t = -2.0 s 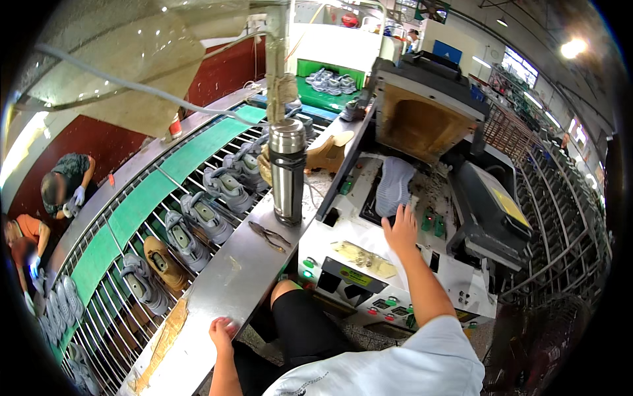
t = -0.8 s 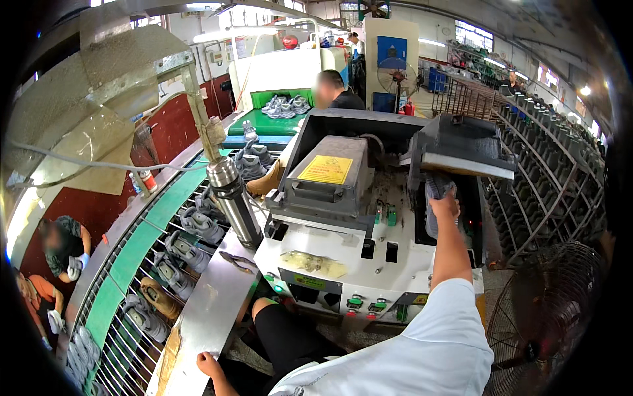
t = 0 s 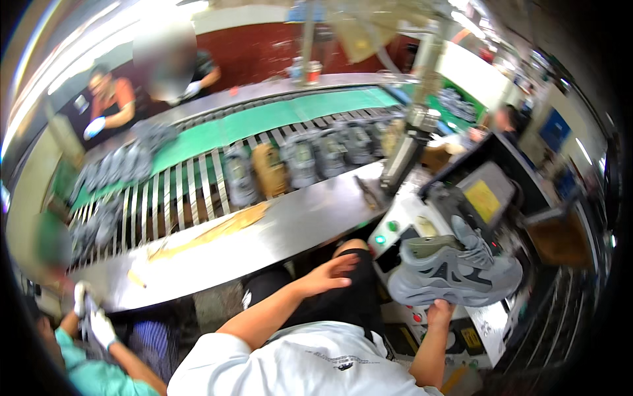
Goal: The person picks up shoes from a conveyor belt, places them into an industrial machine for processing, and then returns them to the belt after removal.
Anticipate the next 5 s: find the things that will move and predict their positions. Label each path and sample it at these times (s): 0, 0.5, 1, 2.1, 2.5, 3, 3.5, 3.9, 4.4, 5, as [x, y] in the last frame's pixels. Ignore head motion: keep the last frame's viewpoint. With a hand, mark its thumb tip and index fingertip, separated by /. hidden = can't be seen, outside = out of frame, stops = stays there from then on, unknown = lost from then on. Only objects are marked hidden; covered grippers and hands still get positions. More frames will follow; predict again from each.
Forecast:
gray sneaker: [455, 269] [213, 256] [215, 209] [221, 190] [235, 177] stops
gray sneaker: hidden [154, 134] [154, 134] [154, 134] [154, 134] [155, 133] [217, 96] [300, 160] [463, 288] [534, 275]
left hand: [344, 280]/[350, 254] [225, 278]/[205, 268] [223, 216]/[201, 212] [216, 215]/[210, 201] [161, 164]/[153, 162] [154, 142]/[149, 148] [203, 101]/[205, 105] [290, 115]/[284, 129] [420, 269]/[407, 273] [311, 240]/[306, 231]
right hand: [435, 303]/[449, 281] [293, 295]/[281, 276] [352, 278]/[352, 274] [287, 233]/[291, 222] [287, 238]/[292, 229] [284, 247]/[289, 236] [255, 155]/[274, 129] [318, 180]/[343, 155] [461, 308]/[487, 291] [541, 267]/[551, 270]

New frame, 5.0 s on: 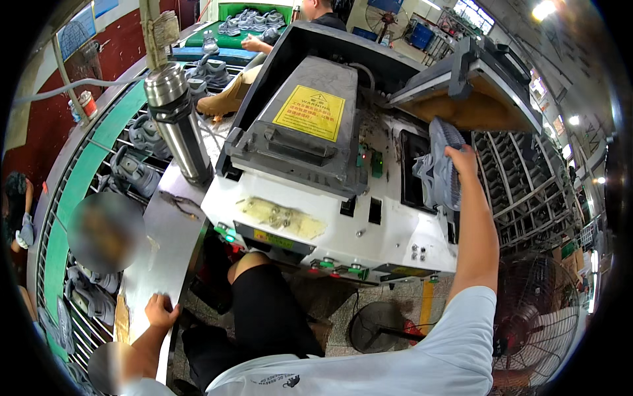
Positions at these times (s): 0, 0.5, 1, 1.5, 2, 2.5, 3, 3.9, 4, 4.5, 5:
gray sneaker: hidden [303, 123] [303, 123] [303, 123] [302, 119] [331, 106] [211, 231] [115, 279] [109, 282] [85, 295] [90, 291]
gray sneaker: [442, 163] [422, 162] [425, 163] [425, 163] hidden hidden hidden hidden hidden hidden hidden
left hand: [177, 309]/[166, 307] [176, 311]/[164, 313] [267, 292]/[262, 293] [327, 279]/[326, 278] [161, 324]/[163, 325] [163, 325]/[166, 327] [176, 335]/[165, 314] [121, 358]/[112, 365] [115, 346]/[106, 353] [104, 313]/[95, 323] [107, 303]/[90, 307]
right hand: [446, 153]/[461, 145] [420, 154]/[437, 147] [436, 238]/[439, 239] [427, 284]/[420, 291] [294, 151]/[312, 127] [315, 120]/[347, 111] [234, 279]/[218, 253] unknown

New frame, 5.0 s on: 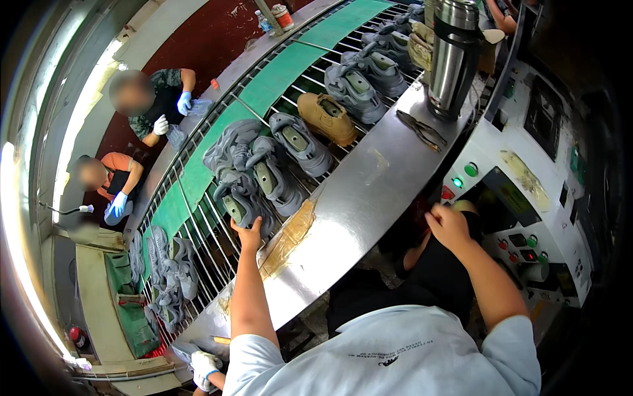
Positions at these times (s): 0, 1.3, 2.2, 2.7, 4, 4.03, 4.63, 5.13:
gray sneaker: hidden hidden hidden hidden [606, 189] [606, 190] hidden [551, 211]
gray sneaker: [230, 145] [234, 130] [489, 228] [564, 102] [554, 112] [554, 112] hidden hidden
left hand: [260, 219]/[232, 217] [214, 125]/[216, 131] [430, 247]/[419, 265] [369, 229]/[363, 239] [410, 206]/[414, 207] [400, 211]/[403, 211] [333, 262]/[335, 261] [431, 301]/[426, 259]
right hand: [427, 219]/[436, 223] [435, 246]/[438, 239] [513, 254]/[504, 216] [566, 94]/[579, 94] unknown

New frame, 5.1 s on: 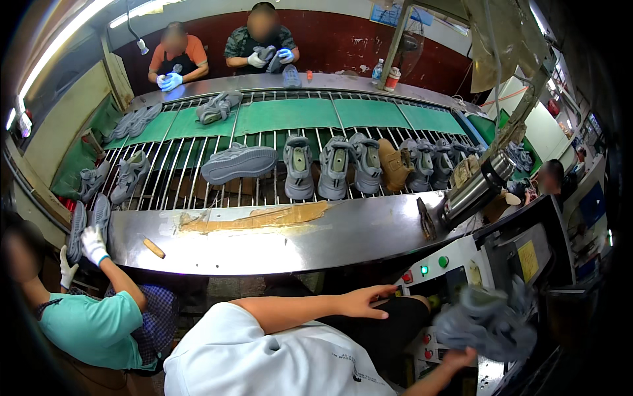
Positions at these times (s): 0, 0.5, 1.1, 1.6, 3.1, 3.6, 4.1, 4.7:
gray sneaker: [485, 322] [240, 234] [269, 182] [275, 161] [295, 167] stops
gray sneaker: [238, 163] [238, 163] [238, 163] [238, 163] [218, 191] [372, 258] [463, 394] [539, 351]
left hand: [384, 316]/[395, 287] [247, 261]/[227, 243] [278, 195]/[256, 183] [284, 182]/[264, 170] [192, 183]/[205, 181] [339, 252]/[361, 264] [362, 269]/[365, 273] [348, 243]/[351, 244]
right hand: [468, 350]/[473, 333] [332, 288]/[326, 267] [414, 333]/[415, 328] [410, 340]/[416, 334] [407, 326]/[399, 329] [402, 305]/[412, 267] outside [543, 346]/[552, 348]

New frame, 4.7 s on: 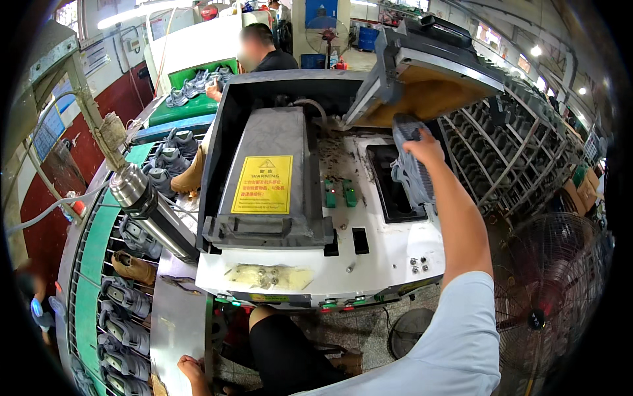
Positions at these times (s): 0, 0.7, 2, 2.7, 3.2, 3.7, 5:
gray sneaker: hidden hidden [279, 173] [305, 196] outside outside [125, 394]
gray sneaker: [413, 158] [401, 168] stops
left hand: [192, 361]/[192, 362] [302, 336]/[303, 334] outside outside outside outside [124, 363]/[106, 354]
right hand: [410, 150]/[422, 131] [426, 227]/[432, 218] [274, 167]/[303, 144] [302, 226]/[331, 201] outside [260, 358]/[253, 355] [337, 337]/[338, 335]

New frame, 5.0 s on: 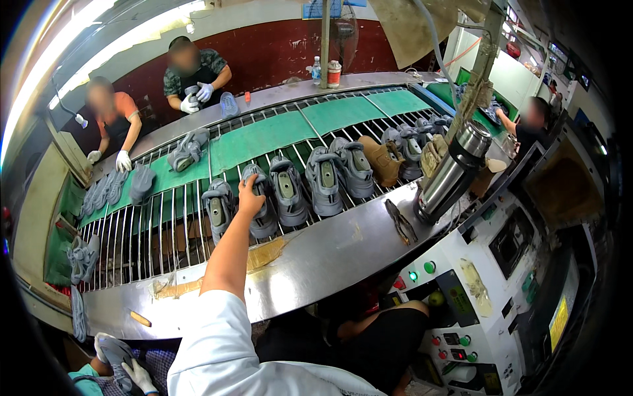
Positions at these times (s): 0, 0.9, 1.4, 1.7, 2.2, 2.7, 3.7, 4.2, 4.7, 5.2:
gray sneaker: [258, 201] [232, 208] stops
gray sneaker: [141, 183] [141, 183] [143, 188] [143, 194] [165, 252] [358, 329] [528, 230] [527, 227] [532, 232] [532, 232]
left hand: [263, 197]/[256, 175] [180, 207]/[173, 196] [161, 206]/[151, 193] [154, 209]/[147, 194] [135, 258]/[148, 253] [291, 335]/[330, 309] [332, 265]/[326, 269] [327, 261]/[320, 266] [380, 257]/[370, 249] [358, 259]/[359, 263]
right hand: [401, 360]/[402, 359] [337, 293]/[336, 288] [305, 289]/[305, 288] [303, 290]/[305, 289] [312, 285]/[311, 279] [360, 325]/[345, 292] [534, 220]/[546, 223] [518, 223]/[534, 227] [530, 279]/[539, 272] [552, 301]/[564, 301]

